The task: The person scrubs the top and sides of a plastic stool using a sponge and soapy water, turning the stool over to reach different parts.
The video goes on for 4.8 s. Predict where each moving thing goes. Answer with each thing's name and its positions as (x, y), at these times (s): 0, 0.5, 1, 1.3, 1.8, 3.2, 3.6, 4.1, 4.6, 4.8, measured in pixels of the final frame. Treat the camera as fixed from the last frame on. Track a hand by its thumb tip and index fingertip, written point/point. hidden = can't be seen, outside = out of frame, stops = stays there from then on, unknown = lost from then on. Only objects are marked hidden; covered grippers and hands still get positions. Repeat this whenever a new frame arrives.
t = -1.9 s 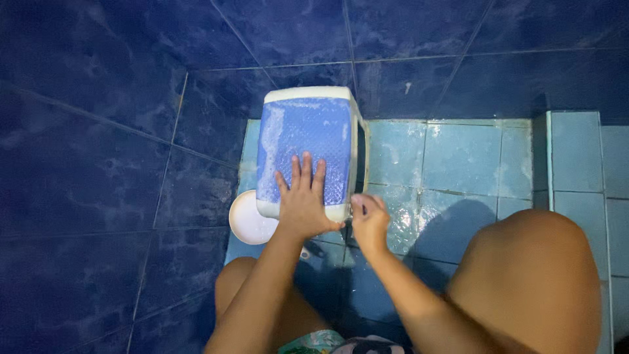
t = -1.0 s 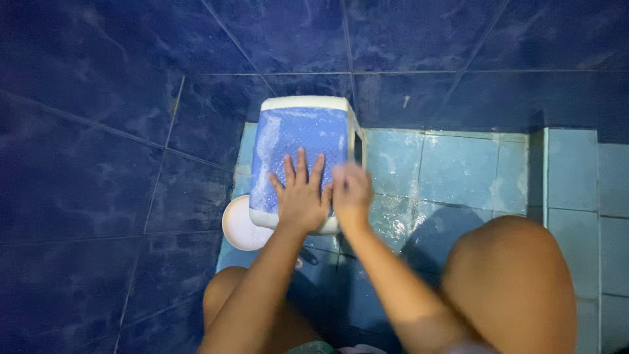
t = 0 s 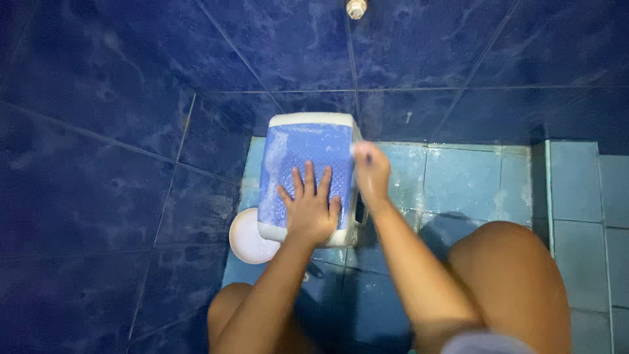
blue and white plastic stool: (310, 177) (311, 177) (310, 179) (307, 185) (323, 189) (301, 155) (305, 154) (306, 162) (300, 172) (300, 172)
green scouring sponge: (357, 149) (353, 208) (358, 190) (347, 210) (365, 238) (367, 111) (373, 126) (390, 144) (300, 230) (277, 238)
pale pink water dipper: (255, 236) (255, 236) (255, 236) (255, 236) (255, 236) (255, 236) (255, 236) (255, 236) (245, 232) (265, 227)
left hand: (337, 199)/(326, 168) (337, 199)/(327, 168) (336, 199)/(327, 169) (314, 204)/(314, 183) (318, 199)/(278, 178) (339, 204)/(321, 160) (338, 203)/(322, 158) (328, 192)/(325, 158) (276, 239)/(257, 244) (304, 255)/(290, 254)
right hand: (358, 149)/(356, 147) (357, 199)/(356, 197) (356, 195)/(356, 192) (338, 214)/(340, 201) (352, 238)/(371, 222) (365, 120)/(372, 103) (377, 129)/(365, 126) (391, 152)/(391, 149) (311, 234)/(318, 226) (283, 241)/(287, 224)

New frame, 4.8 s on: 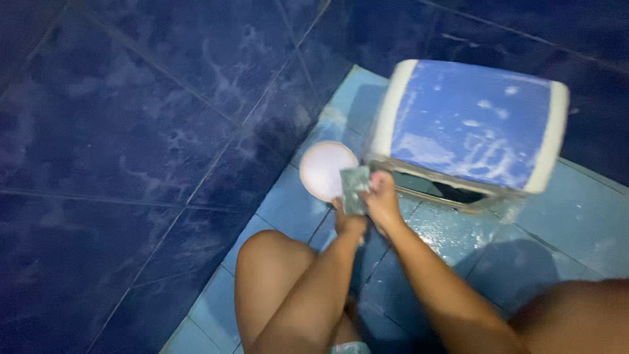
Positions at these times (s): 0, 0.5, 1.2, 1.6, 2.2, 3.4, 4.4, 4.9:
blue and white plastic stool: (468, 133) (468, 133) (500, 135) (514, 158) (522, 148) (538, 160) (502, 151) (500, 151)
green scouring sponge: (355, 189) (332, 185) (573, 188) (554, 216) (546, 200) (540, 203) (507, 200) (507, 191)
pale pink water dipper: (329, 171) (331, 197) (331, 189) stops
left hand: (359, 215)/(341, 208) (355, 229)/(342, 229) (479, 144)/(457, 96) (523, 221)/(527, 148) (503, 214)/(556, 144) (529, 220)/(581, 149) (513, 202)/(551, 143) (517, 200)/(548, 139)
right hand: (361, 194)/(371, 178) (335, 190)/(335, 181) (564, 172)/(589, 174) (581, 200)/(558, 179) (553, 202)/(542, 183) (553, 200)/(540, 188) (499, 198)/(508, 195) (503, 198)/(513, 194)

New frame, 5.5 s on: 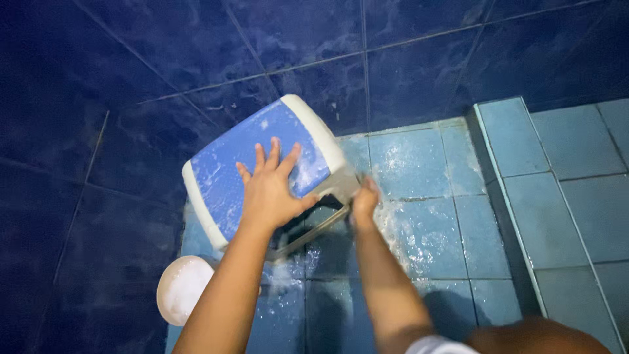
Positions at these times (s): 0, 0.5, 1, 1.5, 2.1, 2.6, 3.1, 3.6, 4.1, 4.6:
blue and white plastic stool: (270, 175) (270, 176) (266, 156) (269, 154) (265, 155) (262, 154) (258, 154) (260, 154) stops
green scouring sponge: (364, 184) (361, 176) (349, 197) (347, 198) (352, 197) (335, 207) (339, 214) (335, 211) (352, 207) (365, 185)
left hand: (316, 204)/(297, 146) (317, 205)/(296, 148) (302, 202)/(280, 154) (311, 193)/(282, 148) (315, 191)/(284, 147) (318, 179)/(285, 139) (320, 179)/(283, 139) (321, 180)/(285, 140) (325, 173)/(287, 138) (329, 170)/(290, 138)
right hand: (364, 178)/(359, 170) (356, 169)/(348, 172) (336, 201)/(343, 188) (342, 198)/(343, 195) (343, 200)/(347, 191) (332, 211)/(333, 203) (335, 213)/(337, 206) (337, 210)/(335, 210) (346, 199)/(350, 193) (365, 186)/(369, 187)

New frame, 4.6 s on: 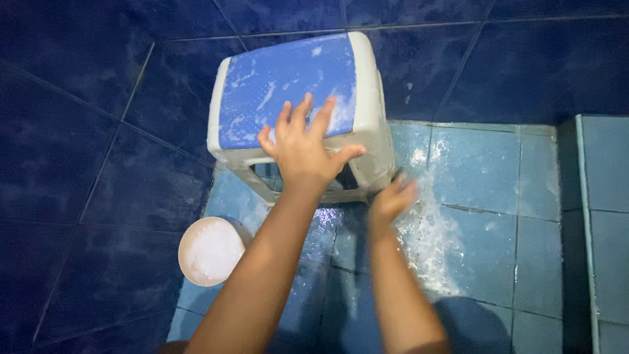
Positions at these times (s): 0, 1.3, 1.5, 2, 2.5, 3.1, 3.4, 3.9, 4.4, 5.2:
blue and white plastic stool: (298, 110) (294, 110) (294, 109) (287, 114) (285, 116) (311, 134) (323, 155) (285, 157) (285, 144) (280, 150)
green scouring sponge: (399, 180) (390, 177) (376, 191) (357, 172) (364, 170) (402, 184) (425, 144) (341, 172) (368, 179) (368, 179)
left hand: (365, 149)/(331, 99) (358, 154)/(323, 103) (358, 149)/(321, 101) (351, 146)/(318, 104) (304, 140)/(316, 114) (251, 149)/(223, 153) (281, 201)/(240, 147) (321, 185)/(290, 134) (326, 179)/(292, 125) (324, 181)/(288, 129)
right hand: (399, 181)/(402, 183) (390, 176)/(385, 171) (379, 184)/(382, 180) (350, 156)/(371, 141) (355, 175)/(369, 160) (395, 183)/(411, 168) (418, 137)/(412, 131) (344, 170)/(352, 157) (362, 175)/(364, 167) (364, 177)/(367, 169)

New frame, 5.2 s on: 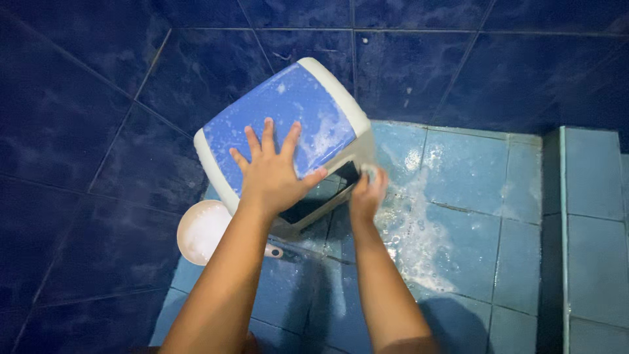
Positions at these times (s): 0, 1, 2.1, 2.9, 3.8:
green scouring sponge: (370, 174) (337, 207) (322, 208) (325, 209) (356, 177)
right hand: (366, 172)/(370, 165) (345, 203)/(346, 195) (328, 202)/(324, 197) (331, 202)/(330, 201) (357, 172)/(364, 172)

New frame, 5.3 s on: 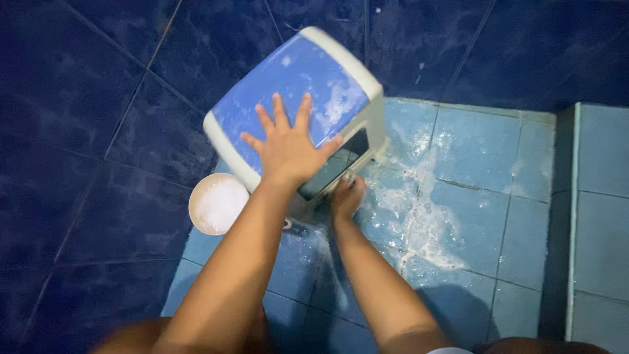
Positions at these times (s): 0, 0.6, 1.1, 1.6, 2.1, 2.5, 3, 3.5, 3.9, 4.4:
blue and white plastic stool: (298, 120) (299, 114) (297, 103) (297, 101) (299, 100) (298, 100) (296, 101) (295, 101) (296, 99) (297, 109)
green scouring sponge: (348, 181) (372, 152) (337, 151) (346, 180) (339, 163) (337, 169) (337, 188) (339, 190) (341, 179) (354, 160)
left hand: (340, 143)/(304, 97) (300, 199)/(294, 115) (321, 182)/(295, 110) (314, 186)/(299, 107) (311, 187)/(301, 107) (310, 187)/(302, 106) (309, 187)/(300, 107) (309, 186)/(299, 106) (309, 188)/(299, 107) (315, 179)/(296, 113)
right hand: (341, 181)/(346, 177) (382, 139)/(382, 135) (336, 160)/(337, 143) (341, 181)/(346, 172) (338, 176)/(341, 164) (335, 178)/(339, 166) (333, 183)/(337, 173) (337, 186)/(338, 185) (345, 169)/(346, 168) (349, 162)/(353, 156)

